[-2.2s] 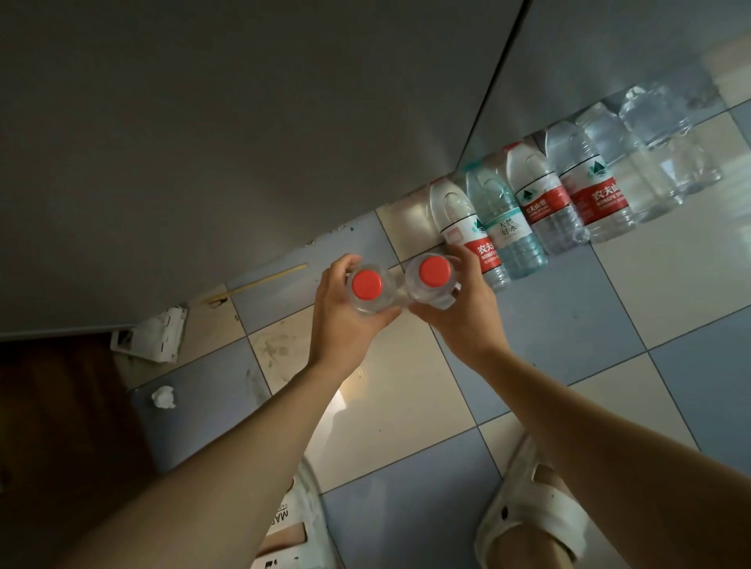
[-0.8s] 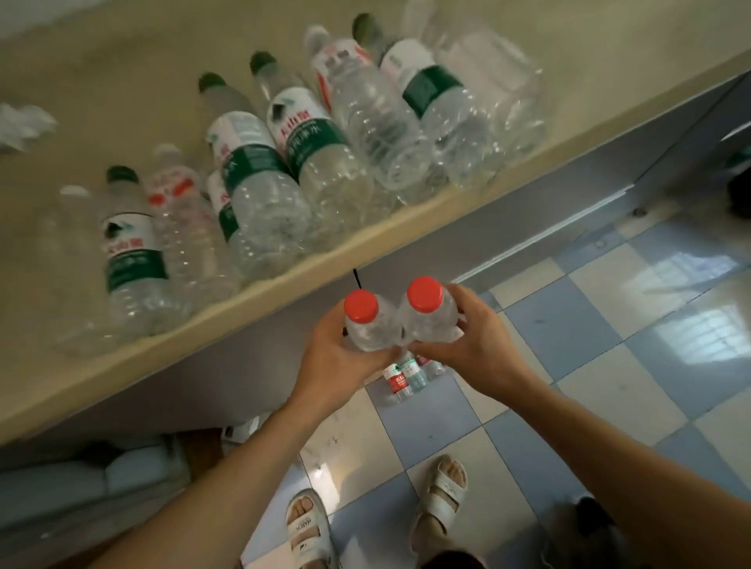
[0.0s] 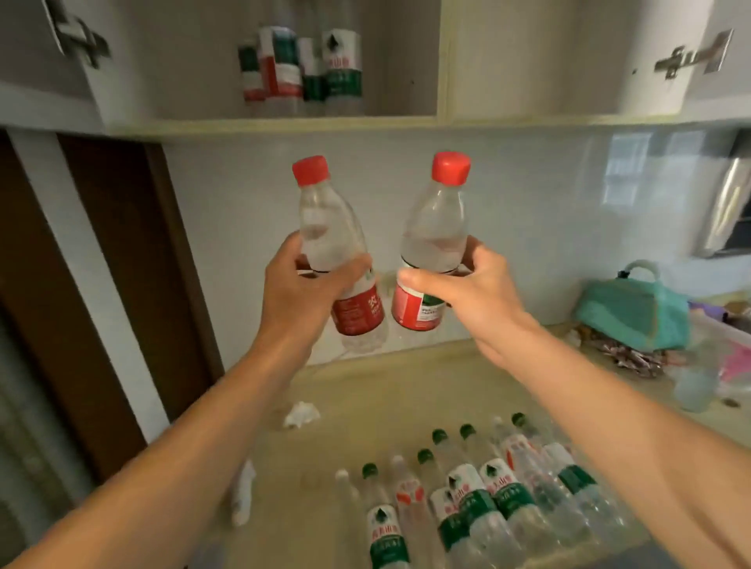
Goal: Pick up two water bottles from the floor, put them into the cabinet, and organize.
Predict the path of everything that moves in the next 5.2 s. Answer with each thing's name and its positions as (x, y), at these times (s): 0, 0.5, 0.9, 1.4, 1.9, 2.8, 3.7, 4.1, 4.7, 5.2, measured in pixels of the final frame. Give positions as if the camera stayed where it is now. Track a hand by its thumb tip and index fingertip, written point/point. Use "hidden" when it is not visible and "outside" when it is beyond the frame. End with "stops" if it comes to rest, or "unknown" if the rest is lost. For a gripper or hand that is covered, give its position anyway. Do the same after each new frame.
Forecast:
red-capped water bottle with red label: (340, 258) outside (324, 30) (338, 36) (361, 41) stops
red-capped water bottle with red label: (432, 246) (405, 2) (389, 42) (388, 39) (405, 45) stops
red-capped water bottle with landscape label: (279, 61) (279, 61) (279, 61) (279, 61) (279, 61) (280, 47) (185, 37) (178, 46) (179, 57) (185, 55)
red-capped water bottle with landscape label: (250, 70) (250, 70) (250, 70) (250, 70) (250, 70) (250, 70) (256, 53) (245, 61) (219, 69) (219, 65)
left hand: (366, 254)/(333, 227) outside outside (359, 56)/(339, 37) (374, 57)/(365, 46) (300, 41)/(250, 6) (204, 47)/(179, 20) (197, 62)/(174, 40) (189, 73)/(170, 67) (193, 101)/(181, 19)
right hand: (401, 277)/(421, 248) outside (361, 8)/outside (369, 81)/outside (381, 86)/(396, 3) (306, 52)/(308, 22) (232, 62)/outside (240, 84)/(260, 41) (219, 95)/(232, 63) (222, 95)/(239, 50)

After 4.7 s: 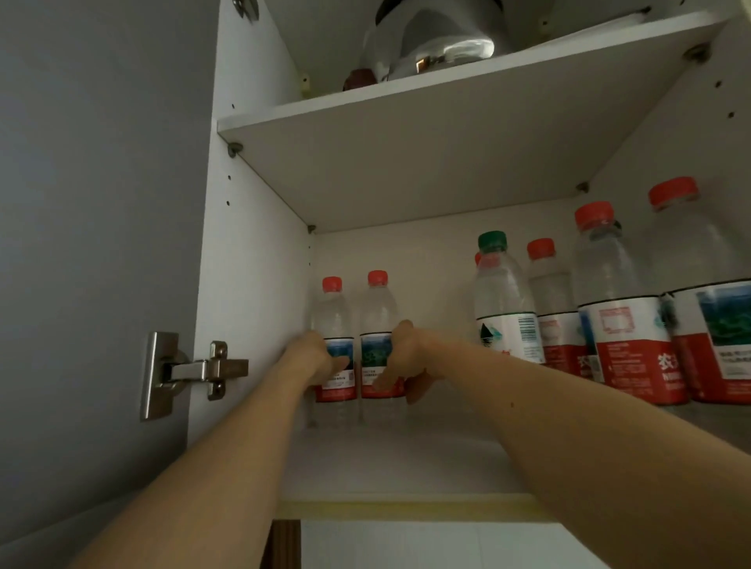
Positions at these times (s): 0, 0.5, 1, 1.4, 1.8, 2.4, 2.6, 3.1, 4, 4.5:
red-capped water bottle with landscape label: (380, 348) (382, 350) (380, 350) (368, 352) (360, 350) (350, 338) stops
green-capped water bottle: (506, 323) (506, 323) (506, 323) (506, 323) (506, 323) (506, 323) (506, 323) (513, 331) (415, 344) (403, 344)
left hand: (345, 359)/(328, 352) (344, 387)/(348, 305) (313, 360)/(329, 297) (317, 367)/(322, 300) (324, 362)/(321, 297) (370, 309)/(359, 297) (446, 299)/(419, 274) (565, 357)/(481, 276) (444, 379)/(423, 289) (430, 393)/(418, 295)
right hand: (376, 386)/(396, 341) (380, 387)/(405, 326) (383, 385)/(401, 337) (377, 398)/(394, 351) (366, 397)/(390, 344) (419, 337)/(412, 312) (516, 330)/(513, 286) (621, 357)/(688, 268) (566, 362)/(538, 314) (445, 267)/(462, 224)

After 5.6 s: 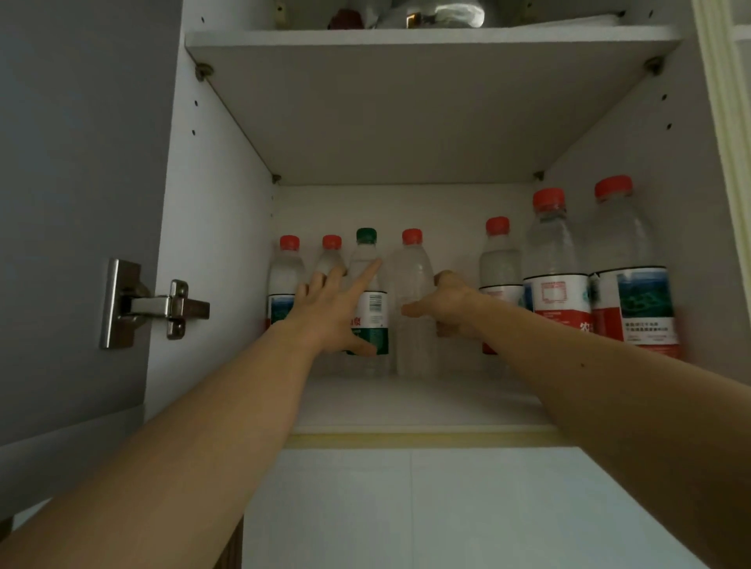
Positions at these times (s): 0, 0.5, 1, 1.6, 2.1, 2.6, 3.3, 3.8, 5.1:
red-capped water bottle with red label: (556, 287) (556, 287) (556, 287) (556, 287) (556, 287) (556, 287) (580, 295) (537, 295) (303, 293)
red-capped water bottle with red label: (630, 291) (630, 291) (630, 291) (630, 291) (630, 291) (630, 291) (616, 276) (592, 280) (376, 299)
red-capped bottle without label: (413, 305) (411, 305) (406, 305) (403, 306) (418, 282) stops
left hand: (376, 351)/(375, 257) (380, 350)/(375, 259) (357, 338)/(358, 258) (346, 354)/(338, 266) (352, 344)/(340, 282) (477, 268)/(434, 219) (624, 333)/(607, 299) (560, 338)/(519, 286) (327, 338)/(291, 292)
right hand: (398, 313)/(422, 293) (403, 338)/(413, 312) (395, 341)/(405, 321) (393, 339)/(409, 315) (394, 337)/(409, 314) (548, 263)/(540, 207) (634, 315)/(660, 227) (582, 325)/(629, 269) (353, 354)/(367, 323)

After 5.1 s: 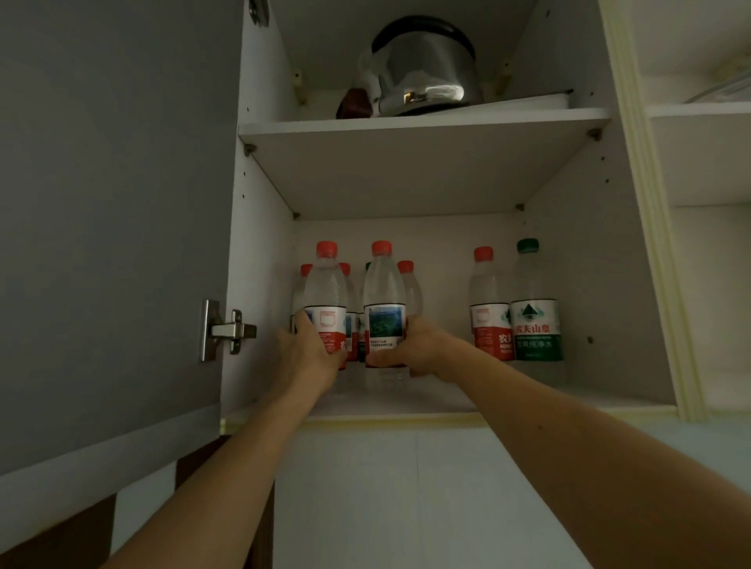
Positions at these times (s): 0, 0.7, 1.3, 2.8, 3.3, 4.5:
red-capped water bottle with red label: (489, 313) (489, 313) (486, 316) (452, 322) (447, 322) (443, 316)
green-capped water bottle: (535, 314) (535, 314) (536, 313) (488, 321) (478, 321) (475, 315)
left hand: (347, 350)/(316, 314) (474, 260)/(464, 242) (503, 329)/(479, 299) (457, 347)/(458, 282) (448, 345)/(452, 280) (359, 333)/(319, 281)
right hand: (368, 363)/(378, 337) (533, 325)/(551, 264) (527, 336)/(536, 295) (484, 349)/(490, 322) (475, 354)/(485, 327) (405, 324)/(418, 293)

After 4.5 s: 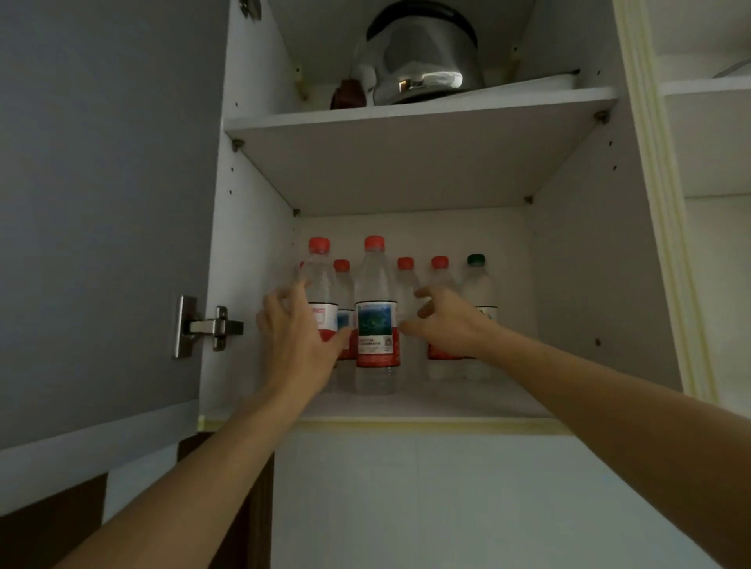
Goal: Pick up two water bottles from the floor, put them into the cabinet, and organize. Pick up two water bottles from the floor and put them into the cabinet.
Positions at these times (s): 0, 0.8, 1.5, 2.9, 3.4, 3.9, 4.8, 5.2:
red-capped water bottle with red label: (319, 307) (339, 317) (338, 305) (338, 305) (338, 305) hidden hidden hidden
red-capped water bottle with red label: (377, 317) (488, 316) (504, 315) (516, 301) (516, 301) hidden hidden hidden
left hand: (346, 331)/(307, 277) (361, 362)/(335, 329) (392, 354)/(361, 310) (383, 349)/(365, 329) (514, 568)/outside unknown
right hand: (396, 322)/(413, 290) (470, 342)/(493, 321) (494, 375)/(514, 272) (482, 325)/(488, 304) outside unknown

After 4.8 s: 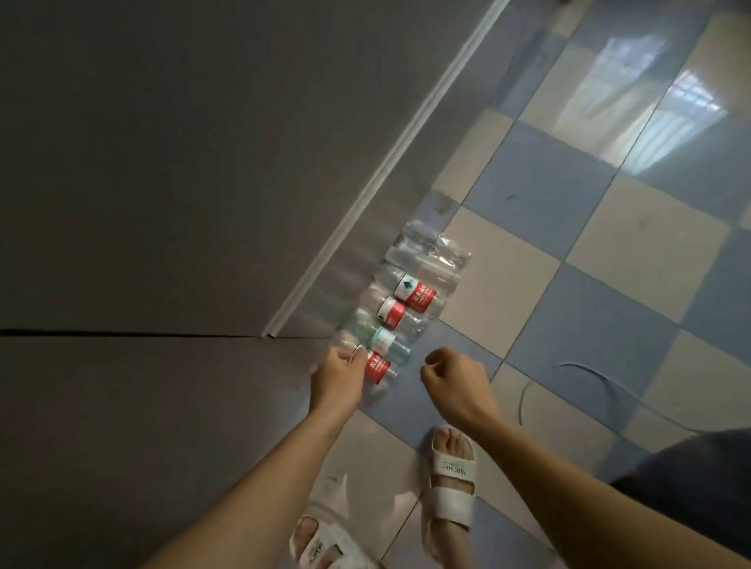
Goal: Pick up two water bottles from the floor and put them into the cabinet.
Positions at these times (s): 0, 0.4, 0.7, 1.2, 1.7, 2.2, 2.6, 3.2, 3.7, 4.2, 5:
red-capped water bottle with red label: (371, 364) (371, 364) (365, 368) (365, 383) (360, 372) (353, 363) (354, 357) (363, 352) (324, 325) hidden hidden
light blue water bottle: (383, 340) (383, 340) (376, 341) (385, 364) (391, 347) (397, 352) (397, 350) (414, 336) (514, 270) hidden hidden
left hand: (364, 348)/(360, 359) (368, 356)/(341, 360) (374, 370)/(356, 362) (366, 355)/(355, 346) (370, 370)/(346, 351) (371, 367)/(344, 351) (375, 365)/(357, 354) (390, 356)/(363, 344) (411, 349)/(330, 303) unknown
right hand: (421, 361)/(422, 359) (391, 355)/(392, 338) (386, 360)/(392, 342) (363, 348)/(379, 329) (385, 358)/(389, 329) (389, 372)/(399, 334) (387, 368)/(395, 333) (396, 357)/(415, 323) (447, 331)/(504, 252) unknown

